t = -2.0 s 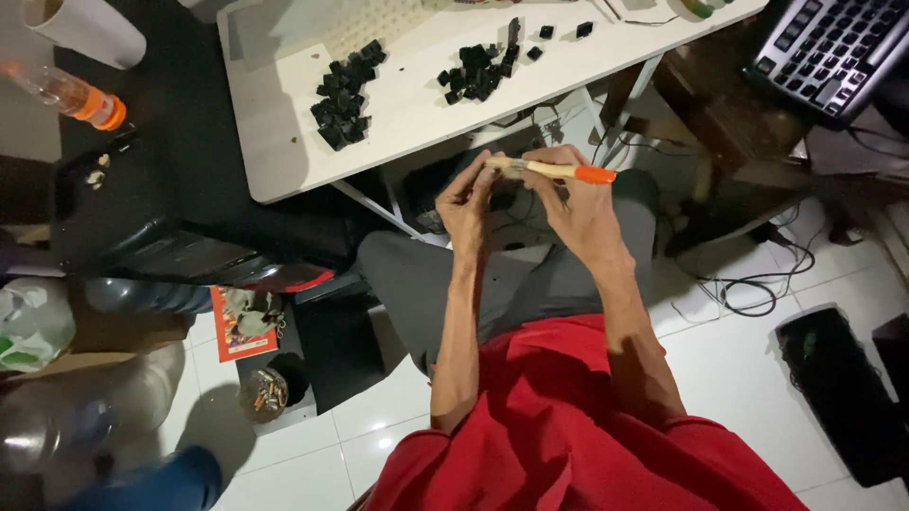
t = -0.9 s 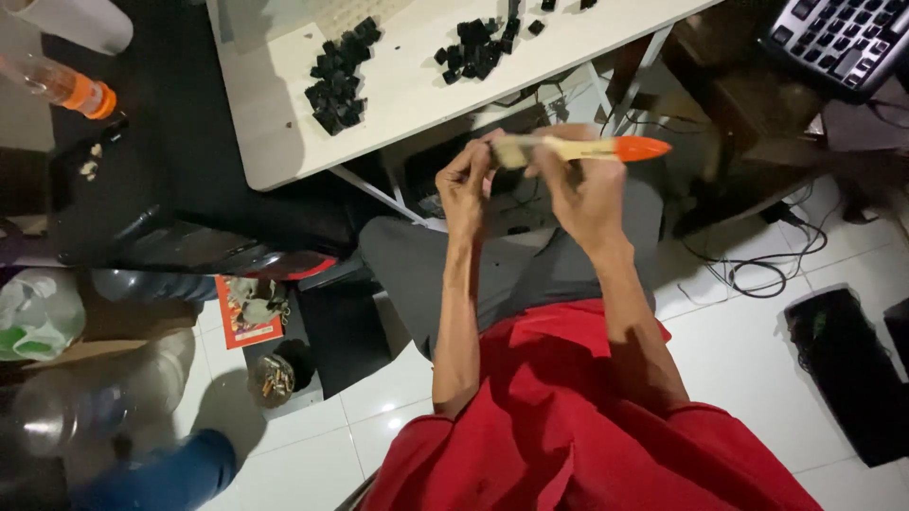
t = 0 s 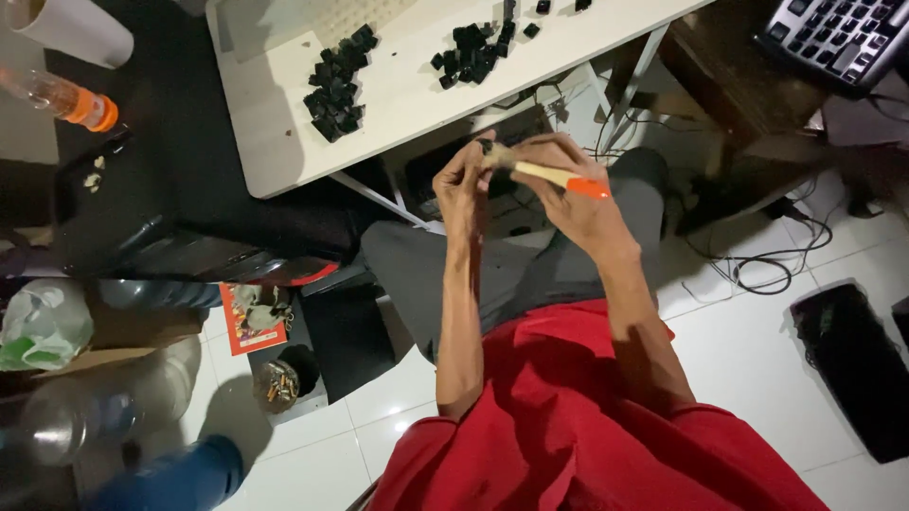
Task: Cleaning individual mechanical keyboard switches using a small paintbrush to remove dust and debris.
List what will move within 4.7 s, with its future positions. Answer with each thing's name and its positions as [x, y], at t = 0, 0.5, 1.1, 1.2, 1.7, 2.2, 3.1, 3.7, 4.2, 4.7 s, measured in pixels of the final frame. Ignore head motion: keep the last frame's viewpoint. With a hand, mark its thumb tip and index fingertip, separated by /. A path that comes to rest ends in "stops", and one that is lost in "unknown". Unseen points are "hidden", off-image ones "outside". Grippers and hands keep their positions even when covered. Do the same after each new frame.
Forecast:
small paintbrush with orange-tipped wooden handle: [544, 172] [551, 165] [573, 155] [570, 164] [578, 146] [541, 164] [549, 168] [562, 165] [539, 161] [591, 144]
black keycap: [486, 146] [488, 149] [498, 152] [496, 151] [496, 156] [502, 165] [485, 167] [479, 159] [481, 153] [424, 102]
left hand: [479, 151]/[482, 141] [483, 151]/[485, 140] [491, 153]/[498, 151] [495, 151]/[502, 149] [484, 153]/[494, 151] [493, 165]/[502, 158] [480, 162]/[487, 163] [470, 163]/[481, 163] [465, 136]/[491, 124] [436, 91]/[431, 91]
right hand: [518, 163]/[512, 155] [525, 163]/[519, 146] [543, 154]/[539, 145] [534, 165]/[532, 156] [545, 138]/[539, 131] [503, 171]/[524, 171] [537, 181]/[538, 179] [532, 165]/[524, 164] [510, 160]/[512, 150] [567, 141]/[562, 136]

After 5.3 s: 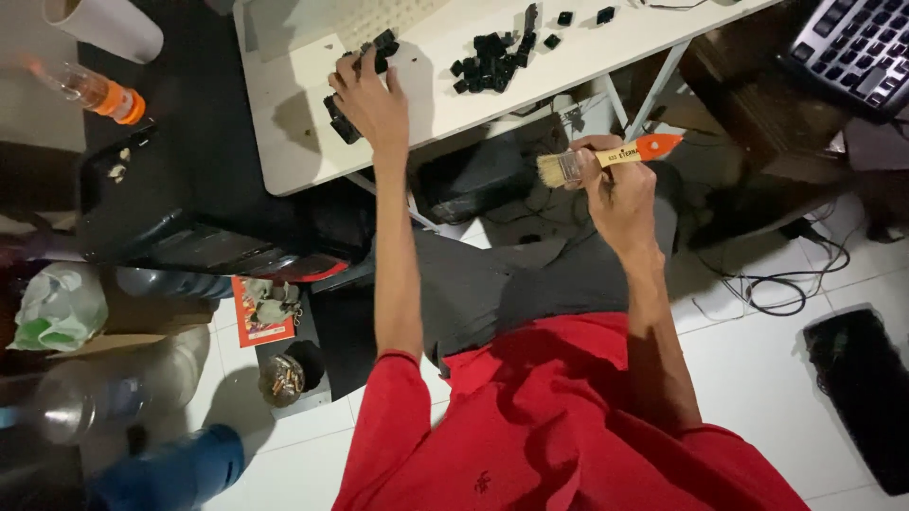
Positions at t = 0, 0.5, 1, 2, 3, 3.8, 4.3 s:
small paintbrush with orange-tipped wooden handle: [608, 158] [603, 160] [604, 158] [612, 145] [575, 156] [592, 158] [596, 167]
black keycap: hidden hidden [396, 59] [503, 118] [513, 148] [514, 149] [513, 138]
left hand: [391, 70]/[375, 53] [400, 69]/[388, 68] [403, 66]/[395, 55] [506, 130]/[487, 100] [513, 158]/[513, 148] [523, 145]/[522, 138] [509, 145]/[513, 144]
right hand: [581, 154]/[575, 151] [579, 157]/[572, 153] [576, 156]/[573, 155] [583, 138]/[588, 113] [546, 160]/[546, 146] [552, 162]/[550, 145] [554, 168]/[559, 147]

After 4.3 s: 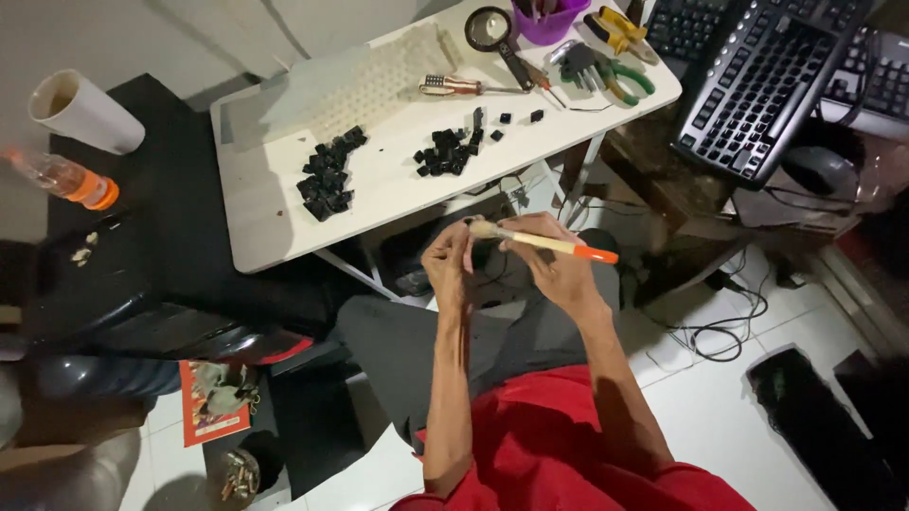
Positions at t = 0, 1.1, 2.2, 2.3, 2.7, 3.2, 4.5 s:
left hand: [465, 229]/[469, 228] [486, 245]/[473, 229] [461, 230]/[467, 216] [463, 228]/[474, 215] [467, 227]/[480, 216] [468, 223]/[477, 211] [466, 225]/[460, 226]
right hand: [507, 244]/[508, 227] [527, 241]/[522, 233] [523, 232]/[514, 227] [518, 241]/[517, 227] [513, 240]/[512, 231] [514, 239]/[513, 223] [515, 227]/[515, 217]

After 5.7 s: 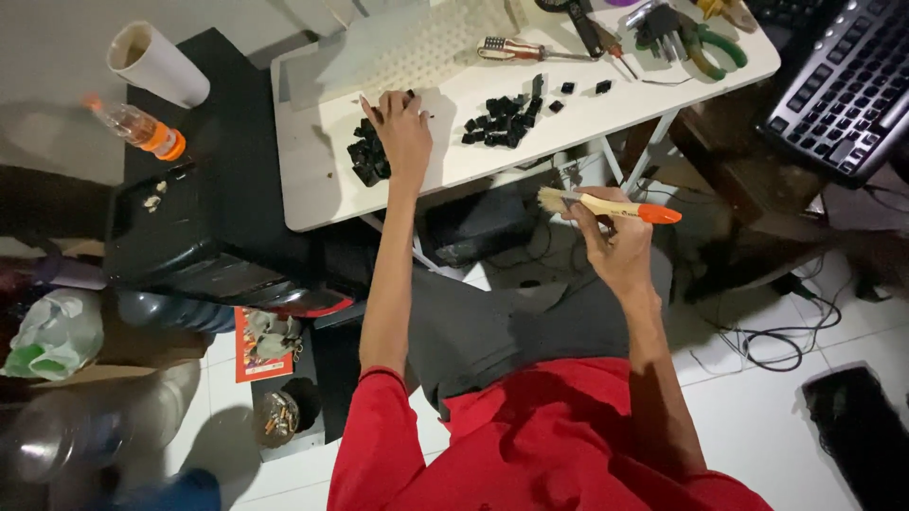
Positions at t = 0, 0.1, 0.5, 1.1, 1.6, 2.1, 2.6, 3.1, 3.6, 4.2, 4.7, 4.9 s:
small paintbrush with orange-tipped wooden handle: [605, 207] [606, 205] [604, 208] [602, 206] [603, 211] [581, 220] [579, 215] [569, 212] [582, 218] [580, 218] [553, 220] [557, 220]
black keycap: hidden hidden hidden [427, 96] [493, 177] [507, 219] [505, 202] [513, 214] [519, 218] [511, 216] [502, 220] [501, 218]
left hand: [425, 113]/[420, 102] [423, 109]/[422, 114] [427, 103]/[417, 104] [430, 95]/[415, 98] [501, 186]/[487, 167] [516, 226]/[509, 209] [514, 209]/[501, 197] [520, 220]/[510, 210] [527, 224]/[516, 210] [518, 224]/[501, 198] [504, 227]/[487, 202] [510, 223]/[493, 199]
right hand: [574, 208]/[578, 198] [575, 207]/[577, 199] [573, 207]/[572, 196] [568, 204]/[568, 197] [568, 206]/[569, 204] [549, 221]/[548, 208] [542, 213]/[550, 202] [541, 216]/[541, 207] [550, 220]/[548, 211] [552, 218]/[549, 208] [548, 222]/[554, 220] [535, 225]/[530, 213]

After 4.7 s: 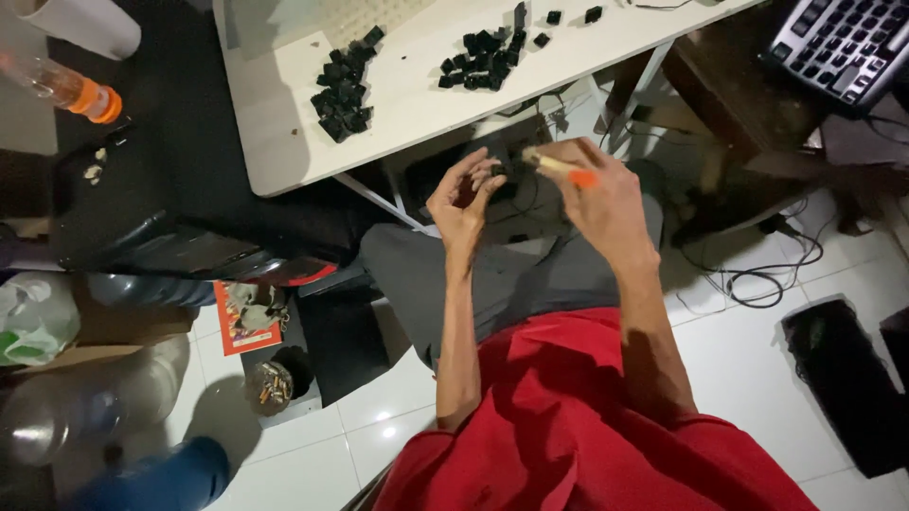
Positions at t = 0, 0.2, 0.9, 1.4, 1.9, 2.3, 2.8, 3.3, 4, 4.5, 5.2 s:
black keycap: [498, 169] [498, 167] [496, 159] [495, 164] [499, 152] [496, 157] [497, 145] [491, 158] [503, 161] [495, 157] [503, 155]
left hand: [501, 176]/[482, 149] [508, 172]/[489, 145] [504, 169]/[490, 152] [503, 171]/[494, 156] [499, 165]/[493, 146] [506, 166]/[495, 147] [500, 154]/[481, 133] [502, 163]/[486, 131] [517, 165]/[492, 127] [504, 161]/[496, 145] [508, 163]/[496, 147]
right hand: [551, 169]/[558, 167] [536, 174]/[531, 159] [539, 165]/[538, 152] [531, 173]/[543, 153] [543, 162]/[543, 151] [529, 165]/[526, 148] [530, 164]/[531, 149] [533, 166]/[532, 153] [537, 168]/[531, 151] [536, 164]/[536, 149] [546, 171]/[546, 151]

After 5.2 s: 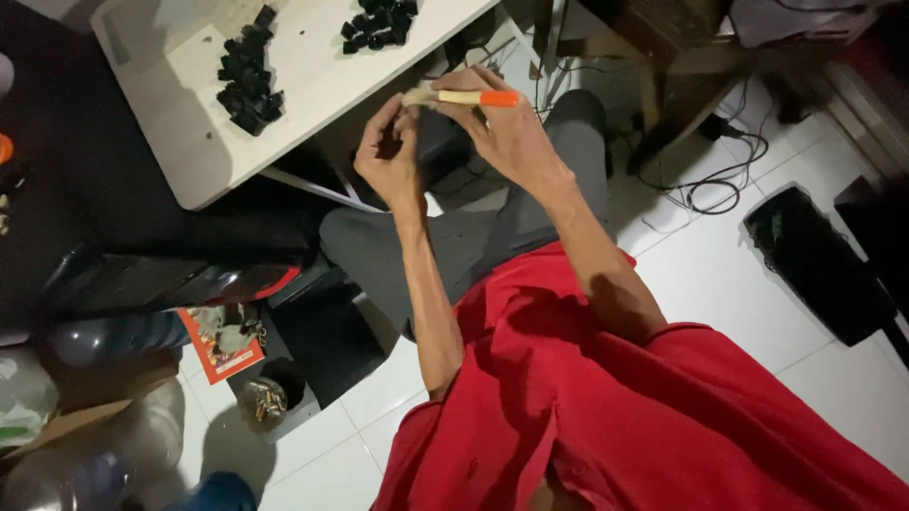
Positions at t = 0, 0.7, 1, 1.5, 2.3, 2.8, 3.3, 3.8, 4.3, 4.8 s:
small paintbrush with orange-tipped wooden handle: [457, 97] [451, 104] [462, 88] [441, 69] [456, 59] [451, 55] [443, 56] [453, 53] [452, 42] [477, 58]
black keycap: [406, 106] [405, 110] [415, 103] [401, 93] [412, 91] [406, 82] [396, 77] [400, 81] [390, 81] [374, 79]
left hand: [414, 114]/[397, 99] [413, 119]/[388, 99] [416, 116]/[389, 90] [401, 113]/[375, 80] [410, 93]/[403, 78] [411, 92]/[395, 77] [403, 84]/[384, 72] [404, 85]/[387, 64] [393, 86]/[371, 68] [379, 77]/[368, 69]
right hand: [442, 109]/[435, 87] [429, 112]/[426, 95] [437, 94]/[428, 79] [426, 77]/[424, 65] [429, 68]/[424, 52] [432, 61]/[428, 48] [422, 66]/[418, 54] [423, 66]/[418, 49] [425, 52]/[422, 42] [456, 70]/[452, 54]

